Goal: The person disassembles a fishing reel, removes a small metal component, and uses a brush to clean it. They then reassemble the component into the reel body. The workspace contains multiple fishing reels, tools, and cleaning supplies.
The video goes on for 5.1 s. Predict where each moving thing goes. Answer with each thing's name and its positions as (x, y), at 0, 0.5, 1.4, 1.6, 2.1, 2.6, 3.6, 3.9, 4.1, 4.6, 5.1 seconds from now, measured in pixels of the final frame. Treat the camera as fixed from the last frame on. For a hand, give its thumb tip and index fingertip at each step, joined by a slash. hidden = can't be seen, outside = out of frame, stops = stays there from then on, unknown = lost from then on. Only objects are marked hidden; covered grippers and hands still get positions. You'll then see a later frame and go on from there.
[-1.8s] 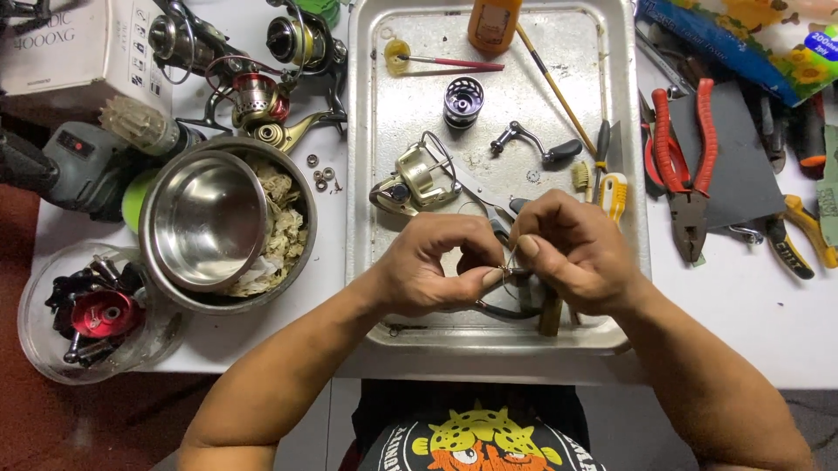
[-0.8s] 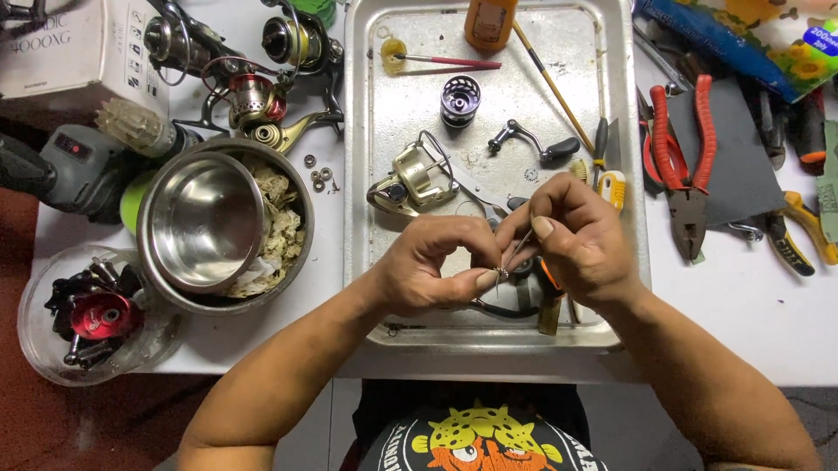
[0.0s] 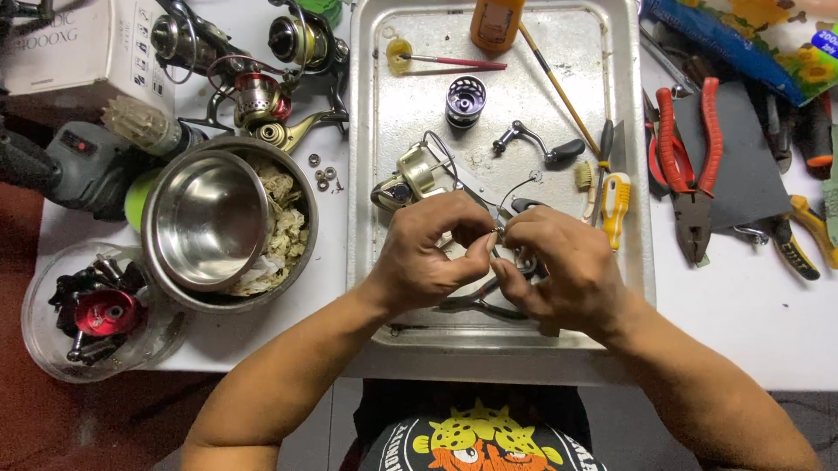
small metal reel component: (499, 233) (503, 238) (503, 269) (505, 274) (497, 269) (504, 265) (505, 271) (505, 273) (504, 272) (502, 246) (487, 225)
thin metal wire: (505, 203) (509, 216) (506, 291) (508, 291) (514, 246) (529, 245) (511, 276) (514, 265) (512, 260) (502, 241) (497, 255)
left hand: (500, 235)/(501, 234) (499, 244)/(503, 243) (502, 272)/(505, 269) (505, 278)/(508, 272) (498, 270)/(498, 265) (501, 268)/(508, 265) (506, 275)/(512, 272) (503, 275)/(509, 275) (503, 275)/(509, 275) (496, 251)/(503, 248) (481, 229)/(487, 231)
right hand: (494, 262)/(504, 248) (508, 253)/(511, 264) (515, 262)/(506, 267) (510, 266)/(504, 268) (546, 221)/(528, 219) (511, 259)/(515, 259) (517, 251)/(502, 263) (524, 245)/(511, 263) (528, 242)/(517, 258) (496, 264)/(503, 259) (500, 288)/(505, 302)

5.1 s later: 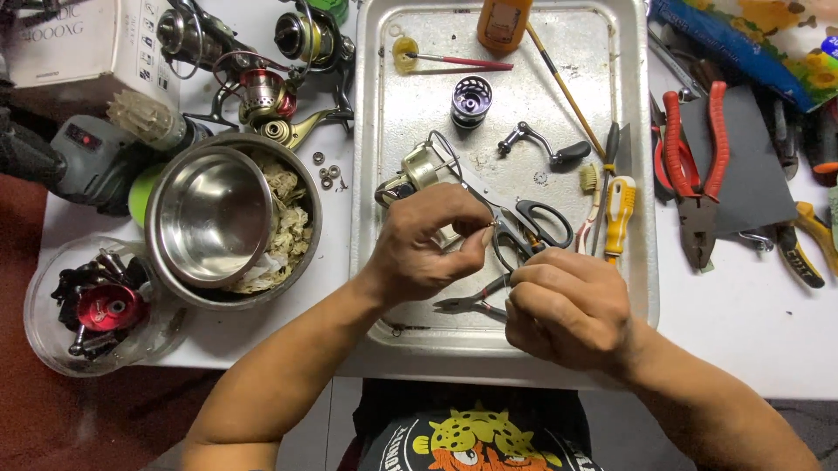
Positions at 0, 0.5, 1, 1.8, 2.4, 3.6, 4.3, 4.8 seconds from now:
small metal reel component: (495, 226) (511, 272) (514, 280) (507, 240) (510, 254) (519, 277) (518, 283) (516, 246)
thin metal wire: (504, 256) (512, 293) (520, 289) (518, 250) (511, 262) (521, 293) hidden hidden
left hand: (488, 230)/(495, 232) (510, 275)/(517, 273) (510, 281)/(516, 281) (501, 247)/(508, 247) (504, 257)/(511, 259) (513, 281)/(527, 280) (509, 279)/(521, 279) (505, 246)/(511, 246)
right hand: (507, 289)/(512, 303) (525, 264)/(512, 271) (527, 255)/(520, 266) (515, 266)/(528, 259) (514, 261)/(514, 269) (529, 270)/(518, 257) (535, 274)/(523, 271) (517, 255)/(522, 258)

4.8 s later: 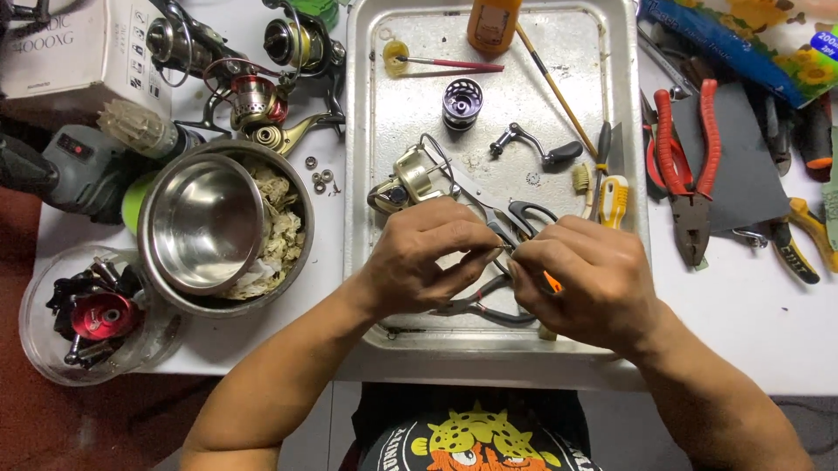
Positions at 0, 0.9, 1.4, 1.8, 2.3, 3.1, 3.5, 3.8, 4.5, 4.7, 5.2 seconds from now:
small metal reel component: (505, 249) (508, 281) (505, 280) (496, 277) (494, 258) (475, 231) (493, 251) (503, 265) (502, 268) (501, 268) (499, 262)
thin metal wire: hidden (508, 299) (505, 299) (509, 262) (511, 254) (495, 253) (503, 271) (510, 285) (515, 285) (515, 282) (518, 262)
left hand: (495, 249)/(501, 249) (505, 281)/(514, 281) (504, 282)/(511, 279) (497, 281)/(501, 278) (491, 261)/(498, 261) (478, 234)/(493, 232) (486, 257)/(495, 251) (502, 272)/(510, 266) (504, 274)/(510, 274) (502, 276)/(508, 276) (497, 266)/(506, 263)
right hand: (507, 258)/(512, 261) (526, 274)/(508, 270) (507, 281)/(502, 280) (528, 238)/(523, 241) (520, 290)/(554, 243) (513, 271)/(512, 274) (524, 256)/(515, 256) (505, 263)/(505, 266) (511, 259)/(494, 265) (515, 256)/(501, 265) (541, 252)/(552, 234)

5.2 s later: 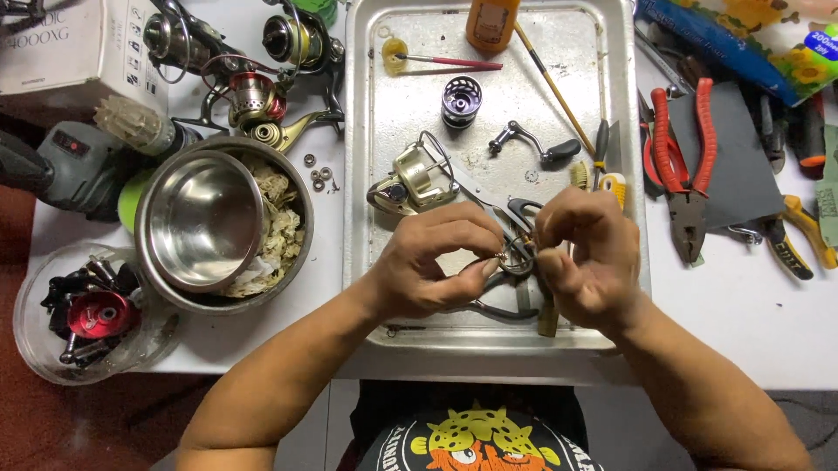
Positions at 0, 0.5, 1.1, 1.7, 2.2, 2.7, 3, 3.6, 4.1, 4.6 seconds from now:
small metal reel component: (501, 258) (500, 250) (495, 245) (490, 241) (511, 272) (499, 272) (499, 243) (486, 227) (504, 269) (494, 274)
thin metal wire: (520, 258) (507, 236) (506, 235) (500, 230) (517, 284) (514, 251) (514, 234) (512, 247) (514, 284) (509, 257)
left hand: (500, 262)/(509, 259) (495, 253)/(509, 250) (497, 255)/(505, 249) (493, 249)/(502, 246) (504, 277)/(518, 274) (498, 283)/(510, 277) (495, 251)/(499, 254) (480, 237)/(489, 236) (500, 273)/(511, 270) (495, 279)/(507, 276)
right hand: (543, 248)/(554, 231) (510, 254)/(508, 260) (522, 282)/(516, 288) (569, 290)/(530, 285) (527, 261)/(514, 266) (538, 228)/(526, 241) (528, 274)/(547, 238) (540, 264)/(519, 264) (521, 270)/(505, 269) (529, 229)/(521, 238)

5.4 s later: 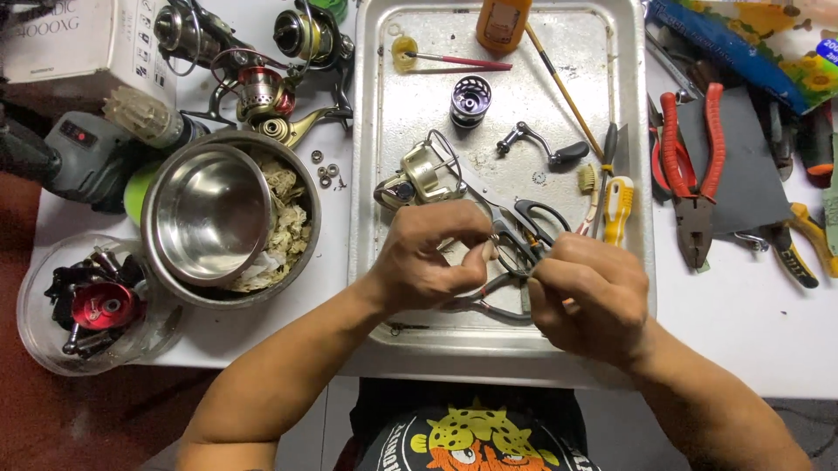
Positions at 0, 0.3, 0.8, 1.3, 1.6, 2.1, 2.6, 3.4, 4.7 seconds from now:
small metal reel component: (494, 239) (500, 251) (509, 281) (503, 278) (499, 258) (491, 250) (502, 271) (497, 254) (516, 281)
thin metal wire: (515, 268) (522, 264) (513, 299) (514, 263) (517, 256) (507, 271) (514, 276) (505, 266) (520, 297)
left hand: (486, 246)/(499, 251) (500, 252)/(507, 258) (507, 284)/(519, 284) (497, 280)/(508, 280) (492, 262)/(496, 267) (484, 255)/(494, 260) (502, 271)/(506, 275) (495, 259)/(497, 264) (505, 289)/(520, 287)
right hand: (533, 274)/(532, 285) (645, 255)/(550, 255) (521, 269)/(508, 277) (531, 234)/(519, 241) (523, 295)/(531, 255) (524, 280)/(520, 288) (524, 265)/(505, 256) (508, 275)/(509, 262) (525, 272)/(514, 260)

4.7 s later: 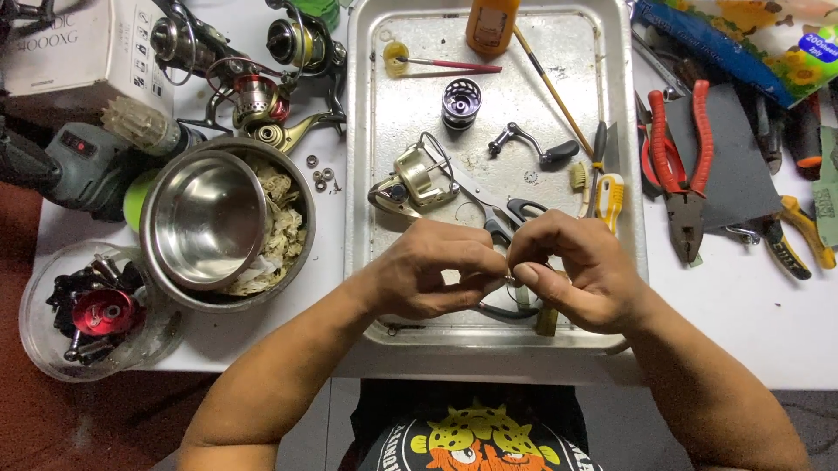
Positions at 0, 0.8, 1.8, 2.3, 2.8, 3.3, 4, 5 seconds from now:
small metal reel component: (508, 276) (498, 249) (503, 274) (502, 275) (495, 281) (494, 250) (453, 213) (503, 240)
thin metal wire: (512, 292) (502, 259) (507, 286) (504, 291) (510, 264) (503, 255) hidden hidden
left hand: (498, 284)/(512, 282) (491, 261)/(499, 256) (491, 282)/(498, 288) (491, 284)/(493, 293) (488, 286)/(496, 290) (489, 260)/(493, 262) (444, 225)/(447, 227) (493, 240)/(503, 247)
right hand: (517, 268)/(506, 256) (507, 266)/(503, 258) (511, 269)/(496, 259) (509, 283)/(499, 285) (528, 237)/(517, 243) (506, 262)/(502, 247) (642, 181)/(639, 188) (507, 244)/(503, 229)

